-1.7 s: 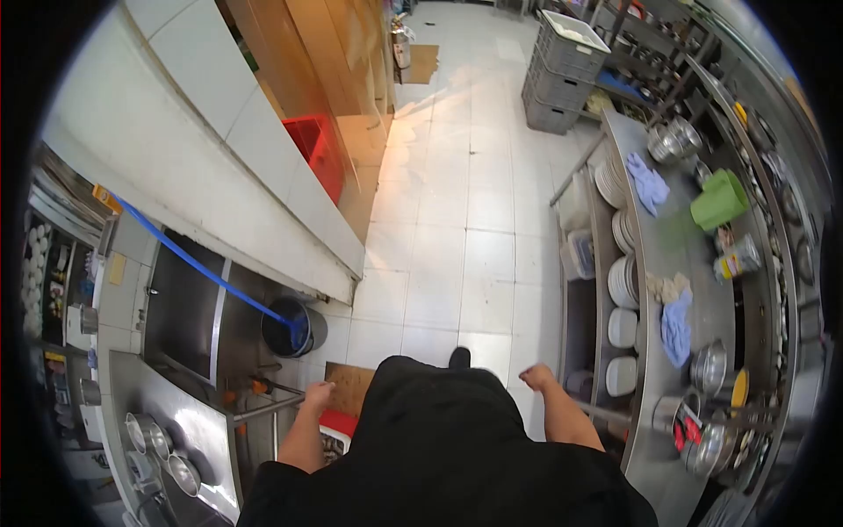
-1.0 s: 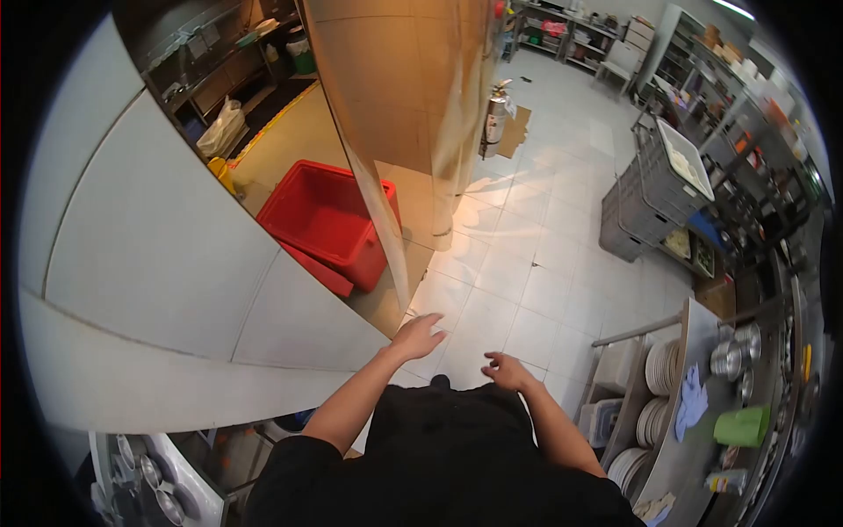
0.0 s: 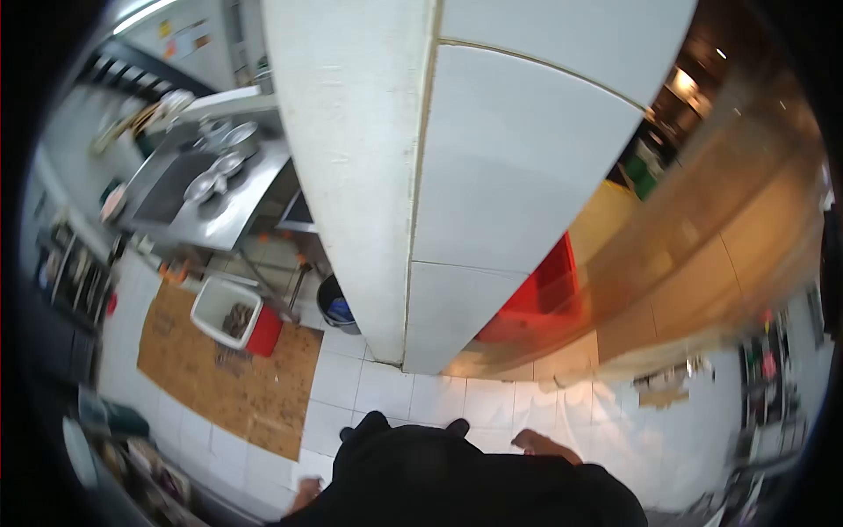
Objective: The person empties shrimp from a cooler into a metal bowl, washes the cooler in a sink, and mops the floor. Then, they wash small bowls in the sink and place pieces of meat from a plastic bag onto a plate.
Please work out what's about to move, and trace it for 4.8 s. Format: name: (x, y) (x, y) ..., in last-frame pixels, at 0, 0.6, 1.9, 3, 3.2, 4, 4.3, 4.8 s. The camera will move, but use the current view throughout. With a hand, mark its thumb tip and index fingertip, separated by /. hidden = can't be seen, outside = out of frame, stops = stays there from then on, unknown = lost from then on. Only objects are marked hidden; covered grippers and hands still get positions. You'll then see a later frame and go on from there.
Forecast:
left hand: (323, 471)/(319, 471) (233, 432)/(231, 431) (156, 408)/(160, 412) (106, 362)/(108, 368) (99, 337)/(102, 341) (68, 307)/(70, 310) (68, 301)/(69, 303) (70, 278)/(72, 281)
right hand: (507, 439)/(515, 441) (320, 381)/(325, 380) (224, 327)/(233, 327) (142, 276)/(144, 270) (104, 268)/(107, 270) (73, 266)/(75, 265) stops

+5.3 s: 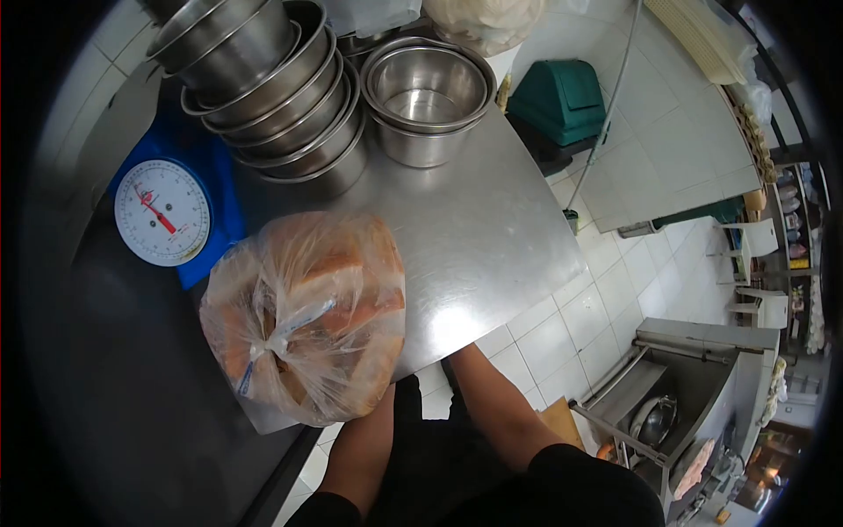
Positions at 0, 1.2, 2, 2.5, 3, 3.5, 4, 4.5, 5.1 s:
large perforated steel bowl: hidden (583, 426) (566, 461) (580, 502) outside outside (681, 492) (671, 491) (671, 491)
left hand: (397, 317)/(405, 313) (526, 410)/(524, 400) (380, 318)/(380, 301) (444, 339)/(447, 337) outside outside (677, 490)/(676, 486) (677, 526)/(681, 523) outside
right hand: (425, 298)/(425, 290) (627, 450)/(628, 450) (578, 502)/(578, 494) outside outside outside outside outside (602, 522)/(601, 520)

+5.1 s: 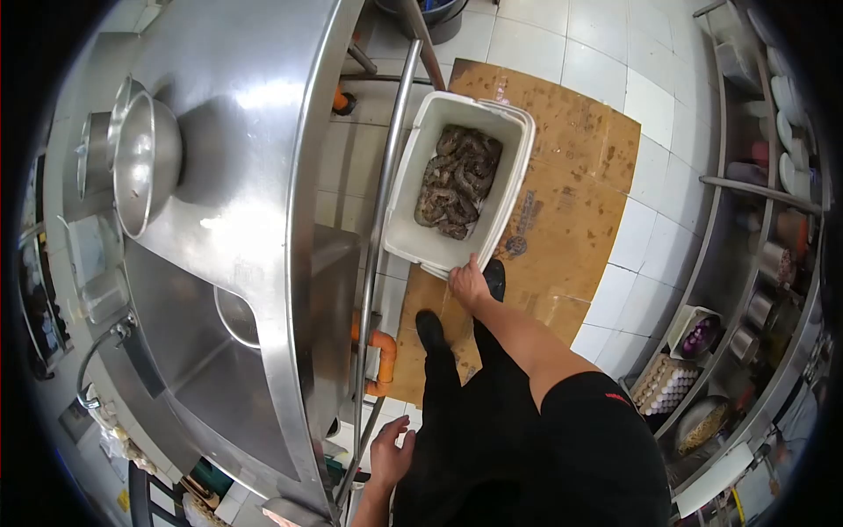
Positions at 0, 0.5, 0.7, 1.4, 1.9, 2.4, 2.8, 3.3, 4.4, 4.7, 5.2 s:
red and white cooler: (458, 184) (474, 182) (513, 207) (612, 456) outside outside outside (133, 516) (124, 455) (122, 455) (136, 496)
large perforated steel bowl: (238, 316) (238, 316) (238, 316) (238, 316) (238, 316) (238, 316) (254, 289) (247, 284) stops
pile of raw shrimp: (458, 180) (458, 186) (491, 219) (608, 380) (420, 392) (403, 520) (278, 449) (261, 407) (247, 277) stops
left hand: (412, 429)/(406, 415) (423, 431)/(418, 411) (458, 419)/(456, 392) outside unknown
right hand: (461, 283)/(463, 269) (473, 274)/(476, 263) (545, 284)/(546, 274) outside unknown

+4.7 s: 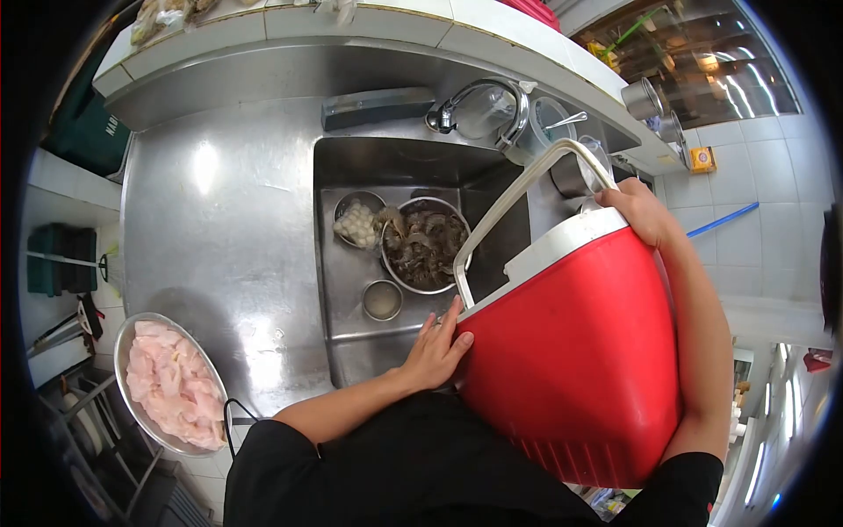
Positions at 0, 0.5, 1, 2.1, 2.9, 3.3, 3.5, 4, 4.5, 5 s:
red and white cooler: (569, 343) (565, 353) (620, 431) (510, 383) hidden hidden hidden (549, 379) stops
large perforated steel bowl: (425, 245) (425, 245) (425, 245) (425, 245) (428, 246) (429, 262) (432, 272) (445, 275) (575, 308) (609, 291)
small steel bowl with food scraps: (583, 273) (583, 273) (583, 273) (583, 273) (583, 273) (583, 273) (581, 279) (583, 342) (583, 403) (551, 375)
pile of raw shrimp: (425, 246) (425, 246) (425, 246) (425, 246) (426, 246) (427, 263) (430, 273) (443, 275) (574, 308) (610, 291)
left hand: (470, 333)/(454, 296) (444, 340)/(438, 305) (519, 324)/(526, 307) (440, 250)/(430, 237) (414, 209)/(410, 188) (401, 240)/(399, 239) (403, 260)/(404, 257) (404, 289)/(404, 284) (557, 318)/(554, 312) (582, 288)/(578, 284)
right hand: (602, 194)/(613, 214) (653, 287)/(644, 263) (670, 475)/(677, 464) (510, 407)/(510, 408) (513, 415)/(515, 411) (593, 311)/(577, 313) (581, 299)/(567, 300) (581, 363)/(574, 360) (579, 421)/(574, 418) (562, 397)/(556, 392)

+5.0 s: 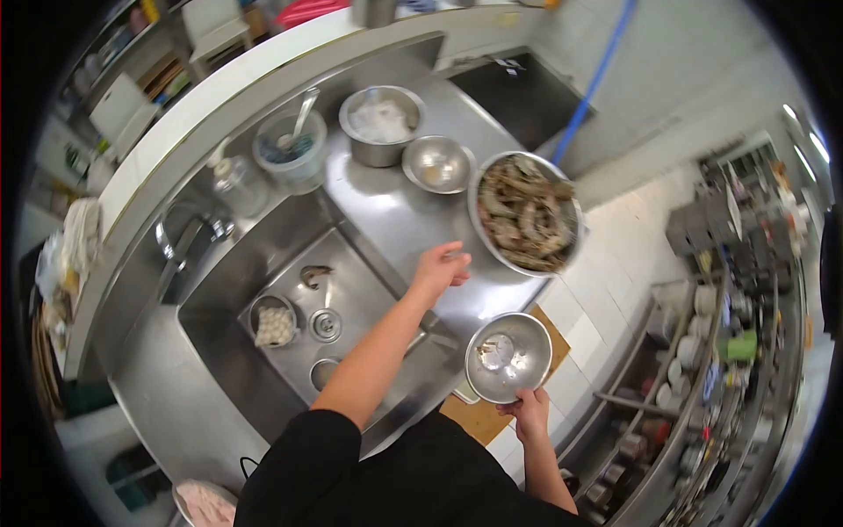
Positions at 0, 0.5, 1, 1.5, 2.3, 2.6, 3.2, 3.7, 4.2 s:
red and white cooler: (466, 393) (466, 393) (466, 393) (466, 393) (487, 355) (521, 377) outside outside (236, 407)
small steel bowl with food scraps: (508, 357) (453, 334) (387, 339) (379, 339) (379, 339) (379, 339) (379, 339) hidden hidden
single raw shrimp: (314, 274) (315, 269) (318, 304) (502, 243) hidden hidden hidden hidden hidden
left hand: (457, 253)/(454, 250) (313, 277)/(304, 257) (321, 304)/(316, 309) (489, 275)/(474, 246) (449, 395)/(445, 367) (448, 399)/(440, 370) (231, 287)/(208, 262) (158, 484)/(161, 436) (167, 396)/(163, 383)
right hand: (520, 386)/(513, 381) (465, 346)/(459, 342) (394, 343)/(400, 326) (499, 403)/(497, 392) (453, 378)/(452, 378) (547, 387)/(547, 391) unknown

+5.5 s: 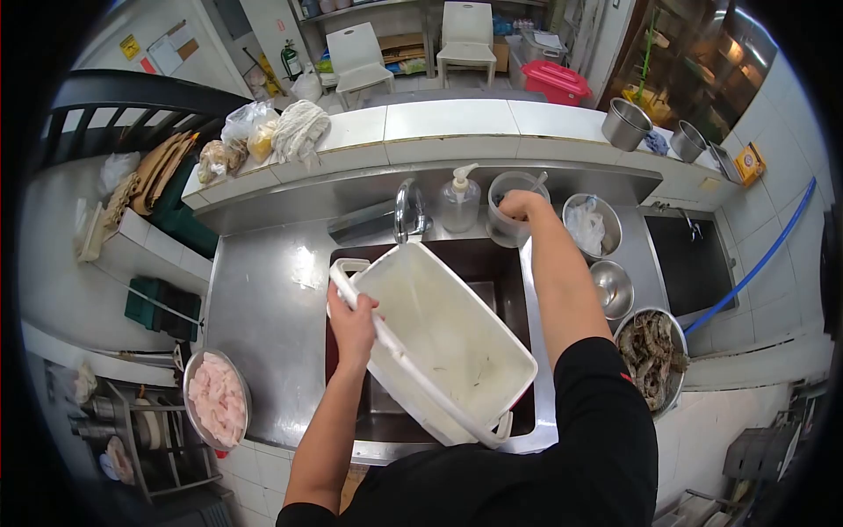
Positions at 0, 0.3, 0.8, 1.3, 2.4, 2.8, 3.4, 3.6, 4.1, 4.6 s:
red and white cooler: (437, 343) (438, 333) (434, 340) (421, 332) (408, 337) (409, 339) (411, 336) (412, 332) (425, 332) (426, 325)
dark scouring pad: (507, 207) (514, 203) (386, 259) (366, 272) (446, 312) (476, 330) (428, 329) (409, 328) (358, 324) (390, 309)
left hand: (366, 292)/(342, 274) (443, 254)/(423, 241) (338, 303)/(331, 287) (336, 306)/(332, 288) (337, 306)/(331, 290) (335, 308)/(329, 290) (338, 307)/(333, 291) (339, 306)/(333, 290) stops
right hand: (500, 216)/(505, 215) (511, 185)/(517, 190) (387, 262)/(391, 255) (371, 281)/(388, 260) (454, 325)/(446, 307) (487, 354)/(481, 342) (468, 394)/(468, 392) (409, 378)/(411, 383) (366, 339)/(363, 328) (397, 321)/(398, 303)

